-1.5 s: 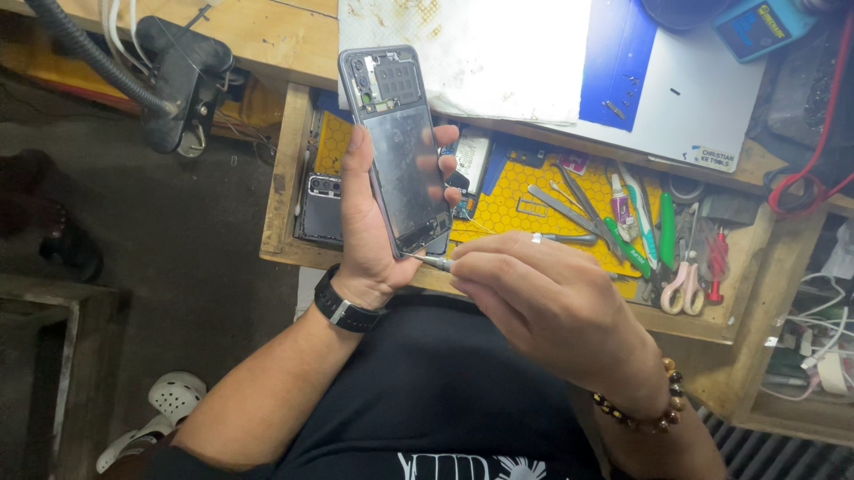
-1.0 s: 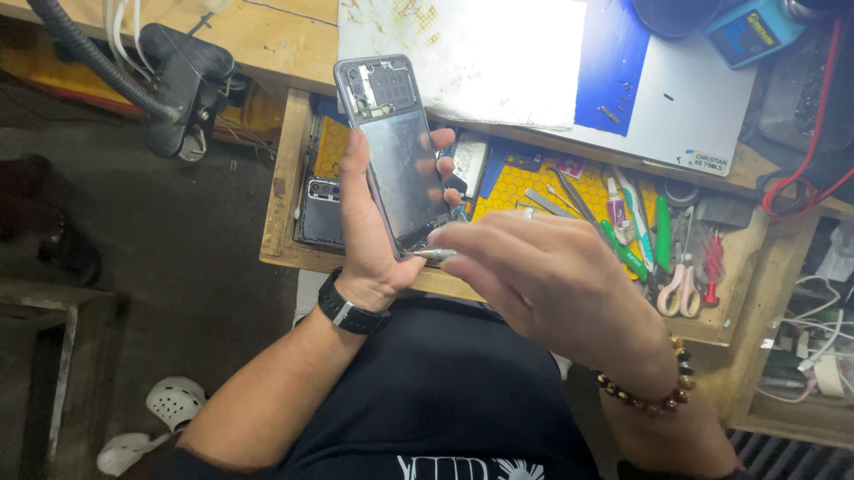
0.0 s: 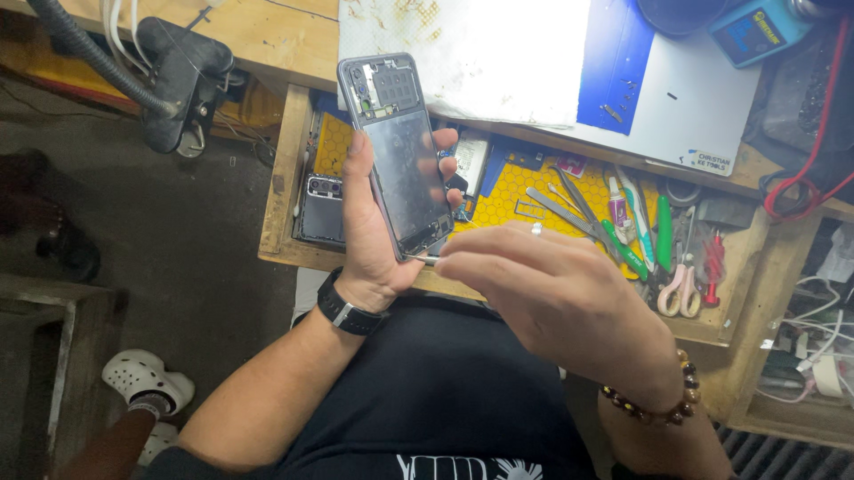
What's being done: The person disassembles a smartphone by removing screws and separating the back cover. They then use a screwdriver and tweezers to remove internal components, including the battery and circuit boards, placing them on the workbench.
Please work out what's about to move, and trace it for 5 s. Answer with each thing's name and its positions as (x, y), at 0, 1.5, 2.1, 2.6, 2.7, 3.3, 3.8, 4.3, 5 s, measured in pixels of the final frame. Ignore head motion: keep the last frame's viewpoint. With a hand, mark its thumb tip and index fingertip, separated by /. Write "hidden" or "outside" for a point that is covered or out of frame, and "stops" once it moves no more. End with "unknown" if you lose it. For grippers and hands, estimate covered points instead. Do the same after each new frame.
smartphone without back cover: (396, 155) (405, 160) (405, 163) (410, 166) (409, 164) (411, 162) (412, 160) (408, 160) (418, 158)
silver precision screwdriver with red cap: (434, 260) (437, 256) (453, 262) (446, 263) (440, 260) (441, 258) (444, 258) (523, 239) (473, 251)
left hand: (349, 135)/(424, 119) (342, 136)/(432, 121) (346, 140)/(435, 125) (352, 140)/(439, 128) (351, 141)/(436, 127) (354, 140)/(440, 125) (355, 139)/(440, 127) (349, 136)/(437, 125) (361, 138)/(450, 128)
right hand: (458, 290)/(455, 262) (458, 282)/(457, 254) (461, 292)/(468, 258) (473, 288)/(469, 270) (465, 294)/(461, 260) (470, 283)/(457, 256) (470, 290)/(460, 259) (527, 247)/(545, 244) (444, 258)/(455, 249)

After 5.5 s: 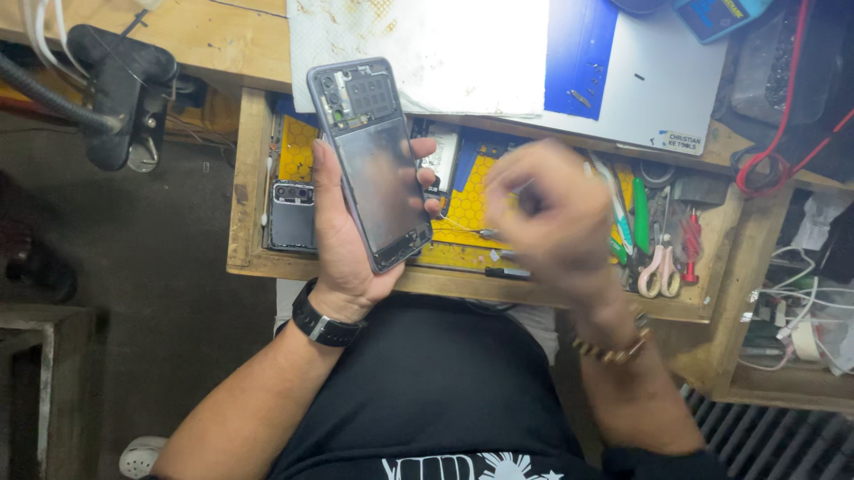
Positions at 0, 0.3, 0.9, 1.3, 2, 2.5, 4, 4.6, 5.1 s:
silver precision screwdriver with red cap: (528, 200) (635, 84) (495, 234) (447, 242) (590, 122) (647, 94) (640, 70) (475, 231) (472, 229)
left hand: (308, 147)/(400, 124) (311, 148)/(400, 123) (310, 139)/(403, 116) (313, 143)/(409, 128) (309, 146)/(401, 120) (312, 146)/(406, 116) (317, 147)/(410, 123) (312, 140)/(412, 122) (324, 147)/(421, 133)
right hand: (495, 187)/(503, 190) (601, 81)/(609, 81) (462, 232)/(464, 217) (424, 245)/(428, 230) (557, 123)/(561, 116) (595, 101)/(602, 89) (608, 76)/(614, 65) (444, 239)/(448, 218) (451, 231)/(454, 217)

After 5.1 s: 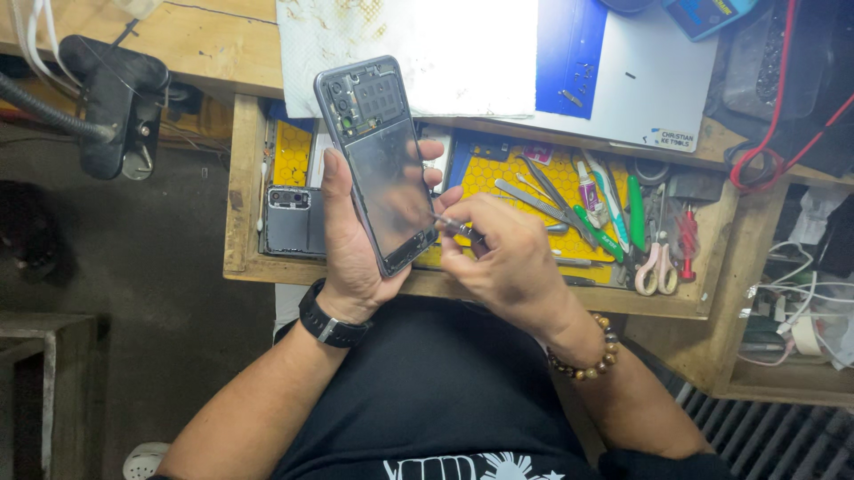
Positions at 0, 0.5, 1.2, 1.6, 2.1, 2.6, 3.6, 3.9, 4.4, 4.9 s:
smartphone without back cover: (378, 164) (374, 167) (380, 157) (378, 158) (384, 164) (370, 170) (368, 156) (373, 163) (383, 176) (387, 185)
silver precision screwdriver with red cap: (466, 232) (635, 70) (504, 181) (419, 253) (413, 260) (620, 87) (415, 270) (419, 270) (402, 282) (631, 77)
left hand: (316, 154)/(413, 137) (313, 158)/(405, 129) (319, 142)/(415, 128) (320, 142)/(423, 140) (338, 155)/(419, 145) (310, 154)/(400, 135) (319, 146)/(408, 138) (324, 150)/(413, 142) (326, 160)/(419, 155) (326, 156)/(418, 139)
right hand: (445, 235)/(448, 221) (595, 79)/(601, 65) (478, 210)/(484, 200) (391, 262)/(394, 242) (394, 267)/(397, 247) (584, 87)/(591, 80) (389, 271)/(390, 255) (394, 275)/(392, 255) (391, 289)/(388, 267) (592, 80)/(602, 67)

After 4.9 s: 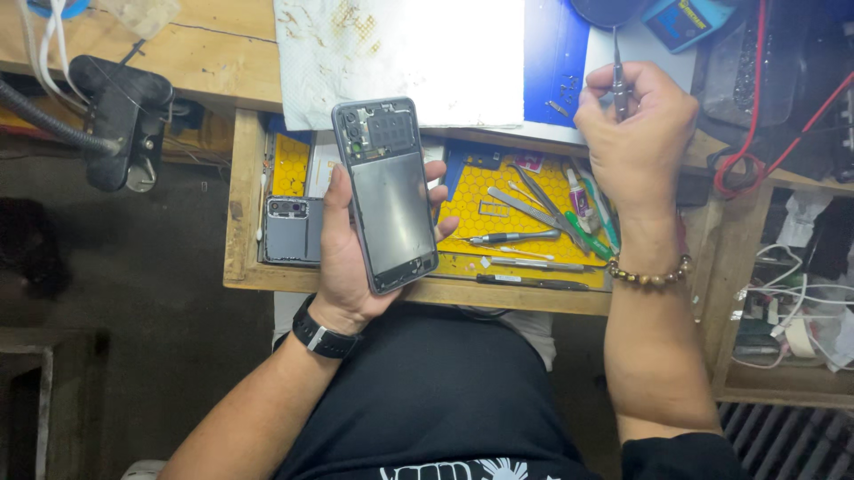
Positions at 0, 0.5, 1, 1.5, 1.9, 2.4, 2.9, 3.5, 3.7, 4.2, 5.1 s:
smartphone without back cover: (387, 195) (402, 210) (408, 245) (407, 247) (405, 247) (405, 248) (406, 246) (408, 247) (409, 249) (412, 251) (416, 253)
silver precision screwdriver with red cap: (621, 91) (603, 110) (509, 194) (464, 198) (458, 198) (402, 190) (406, 192) (412, 194) (429, 193) (616, 157) hidden
left hand: (329, 168)/(417, 151) (351, 171)/(430, 163) (369, 192)/(417, 167) (374, 200)/(406, 155) (372, 198)/(414, 166) (376, 199)/(422, 174) (373, 192)/(430, 182) (375, 193)/(431, 180) (378, 191)/(439, 187) (378, 196)/(437, 186) (380, 199)/(438, 180)
right hand: (584, 93)/(593, 81) (579, 120)/(582, 83) (500, 199)/(494, 178) (441, 204)/(459, 174) (432, 206)/(447, 179) (437, 215)/(422, 191) (429, 226)/(417, 176) (437, 215)/(429, 184) (451, 212)/(447, 192) (606, 160)/(620, 149) (598, 162)/(581, 113)

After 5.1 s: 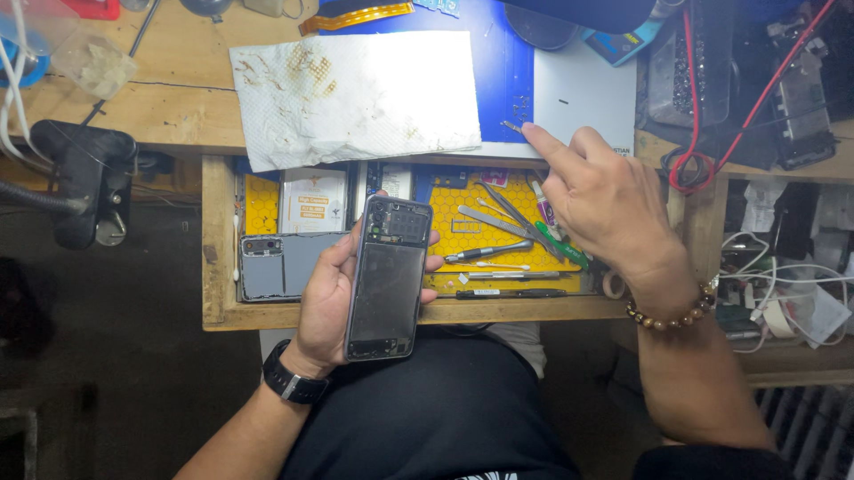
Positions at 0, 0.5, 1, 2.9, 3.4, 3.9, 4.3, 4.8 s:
smartphone without back cover: (388, 279) (379, 265) (405, 256) (491, 245) (525, 248) (503, 249) (464, 258) (367, 295)
left hand: (347, 230)/(403, 206) (335, 225)/(402, 210) (427, 250)/(382, 173) outside unknown
right hand: (553, 174)/(531, 130) (545, 227)/(543, 204) (469, 294)/(471, 253) (495, 272)/(492, 222) (524, 274)/(520, 226) (505, 279)/(500, 225) (467, 289)/(463, 229) (381, 306)/(364, 254)

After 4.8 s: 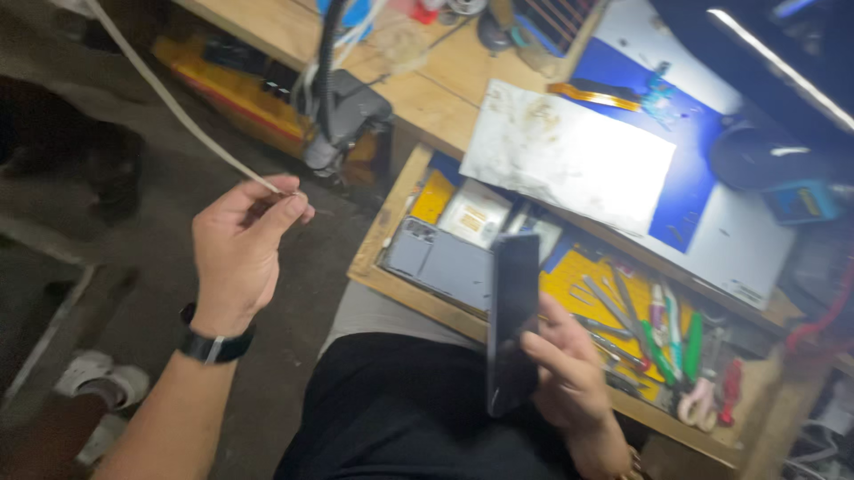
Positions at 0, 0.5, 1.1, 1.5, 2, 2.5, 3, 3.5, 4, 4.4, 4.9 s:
smartphone without back cover: (514, 323) (472, 283) (458, 281) (450, 271) (485, 284) (522, 326) (562, 338) (620, 374) (618, 367) (618, 365) (614, 360)
white cable: (173, 107) (245, 91) (254, 94) (228, 88) (188, 99) hidden hidden hidden hidden hidden hidden
small wire ejector pin: hidden hidden (408, 211) (404, 213) (304, 181) (417, 232) (517, 278) (606, 319) (602, 313) (598, 309) (497, 274)
left hand: (297, 205)/(294, 185) (401, 225)/(401, 205) (401, 221)/(399, 208) (391, 222)/(388, 215) (303, 198)/(304, 194) (474, 274)/(480, 256) (547, 285)/(544, 284) (611, 315)/(600, 315) (601, 306)/(601, 314) (592, 302)/(591, 305) (483, 271)/(488, 267)
right hand: (530, 338)/(520, 288) (489, 290)/(464, 255) (475, 286)/(447, 249) (455, 291)/(455, 239) (493, 308)/(499, 256) (535, 351)/(545, 295) (566, 367)/(592, 320) (617, 397)/(643, 351) (621, 391)/(645, 348) (623, 388)/(649, 347) (614, 382)/(638, 336)

